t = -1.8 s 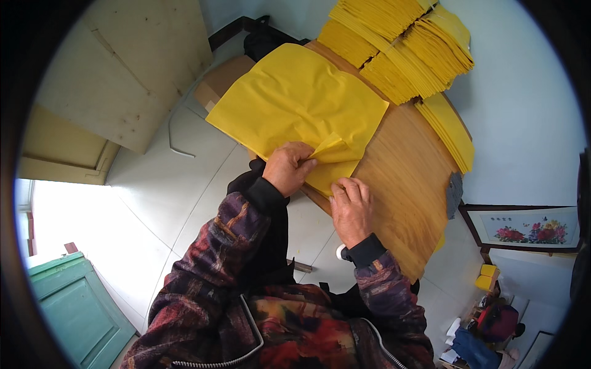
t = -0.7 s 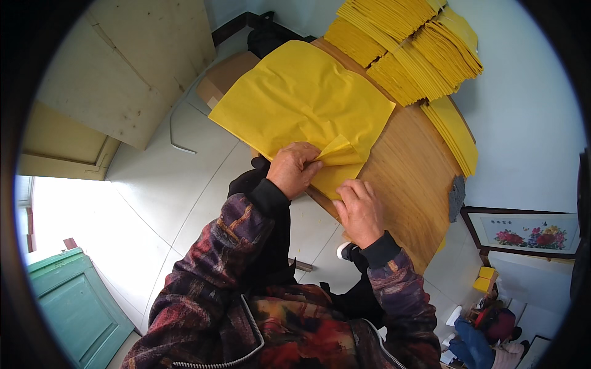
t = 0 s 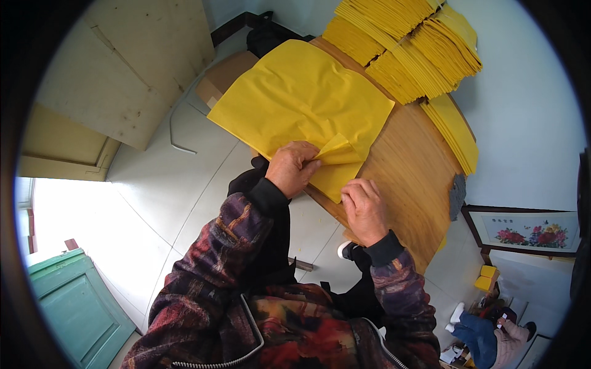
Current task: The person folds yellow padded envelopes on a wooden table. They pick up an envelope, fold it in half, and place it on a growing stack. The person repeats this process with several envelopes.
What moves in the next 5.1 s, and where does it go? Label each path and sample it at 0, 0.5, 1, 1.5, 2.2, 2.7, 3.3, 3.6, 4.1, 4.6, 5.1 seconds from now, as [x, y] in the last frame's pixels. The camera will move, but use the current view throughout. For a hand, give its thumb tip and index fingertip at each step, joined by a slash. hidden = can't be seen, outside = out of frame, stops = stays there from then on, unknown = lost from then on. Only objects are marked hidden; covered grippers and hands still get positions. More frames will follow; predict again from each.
right hand: [341, 199]/[344, 189] [339, 198]/[341, 195] [344, 194]/[345, 191] [446, 203]/[456, 200] [387, 202]/[391, 194] [338, 201]/[340, 190] [345, 191]/[348, 187] [346, 187]/[349, 187] [349, 175]/[352, 171] [348, 154]/[352, 153] [348, 156]/[351, 146]

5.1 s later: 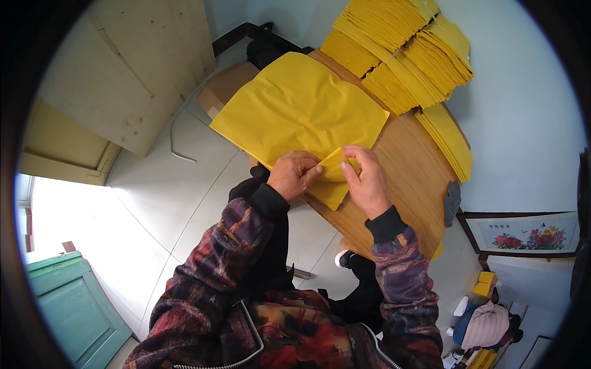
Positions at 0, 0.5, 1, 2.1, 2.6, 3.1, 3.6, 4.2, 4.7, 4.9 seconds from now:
right hand: [345, 165]/[348, 155] [332, 213]/[338, 197] [334, 207]/[337, 200] [342, 192]/[342, 190] [343, 178]/[344, 175] [342, 173]/[344, 171] [350, 159]/[353, 158] [336, 203]/[338, 200] [338, 197]/[342, 200] [342, 188]/[345, 190]

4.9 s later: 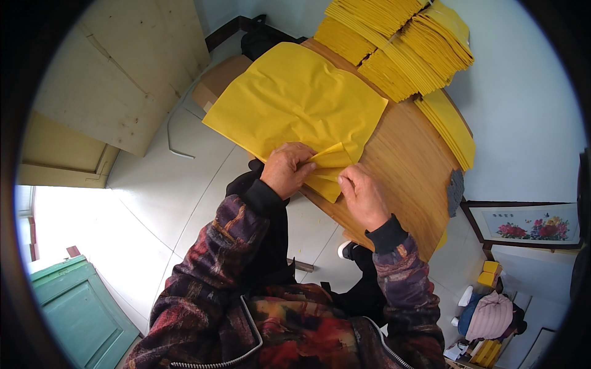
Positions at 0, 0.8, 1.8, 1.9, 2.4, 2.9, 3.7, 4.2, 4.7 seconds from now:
left hand: [312, 168]/[314, 161] [312, 167]/[312, 160] [312, 168]/[310, 163] [312, 168]/[310, 163] [312, 173]/[312, 165] [310, 172]/[314, 163] [310, 163]/[309, 156] [308, 164]/[306, 155] [299, 165]/[301, 154]
right hand: [340, 179]/[344, 182] [331, 199]/[333, 189] [339, 186]/[342, 188] [339, 186]/[343, 188] [339, 181]/[344, 181] [339, 178]/[344, 172] [335, 197]/[338, 194] [349, 195]/[351, 183] [438, 192]/[451, 191]

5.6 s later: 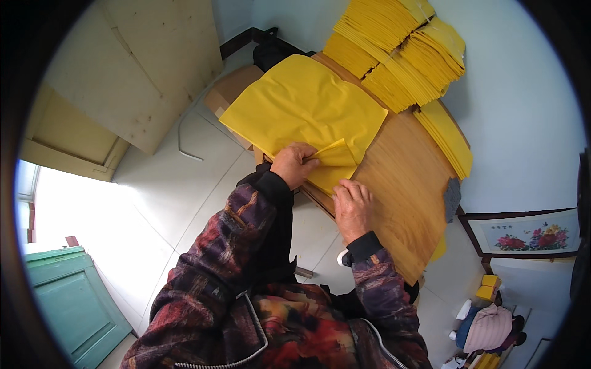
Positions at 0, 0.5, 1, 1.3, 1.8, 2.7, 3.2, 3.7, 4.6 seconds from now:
left hand: [316, 164]/[314, 158] [319, 165]/[317, 160] [320, 177]/[318, 165] [317, 171]/[319, 160] [316, 168]/[316, 158] [318, 169]/[316, 161] [313, 158]/[307, 154] [312, 159]/[309, 153] unknown
right hand: [334, 197]/[336, 189] [340, 191]/[341, 189] [343, 178]/[346, 179] [348, 168]/[352, 164] [336, 196]/[337, 188] [342, 170]/[347, 172] [335, 196]/[342, 179] [339, 191]/[341, 185] [341, 186]/[341, 185]

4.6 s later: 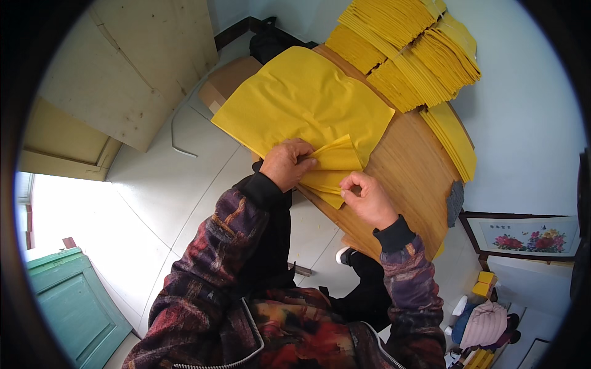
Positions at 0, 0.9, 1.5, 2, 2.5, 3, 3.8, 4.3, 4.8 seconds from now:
right hand: [343, 192]/[344, 190] [338, 199]/[344, 186] [339, 196]/[343, 195] [342, 172]/[348, 171] [333, 209]/[339, 195] [339, 201]/[342, 199] [342, 197]/[344, 199] stops

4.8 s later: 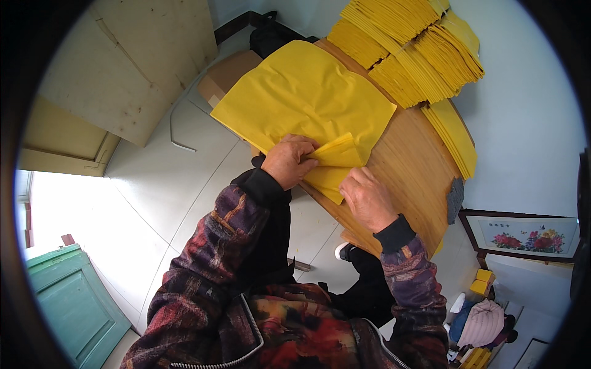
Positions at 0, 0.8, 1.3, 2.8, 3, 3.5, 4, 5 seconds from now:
right hand: [344, 191]/[346, 191] [346, 171]/[351, 169] [347, 167]/[353, 165] [346, 181]/[351, 182] [346, 178]/[351, 179] [347, 172]/[353, 172] [348, 157]/[352, 156] [339, 194]/[341, 192]

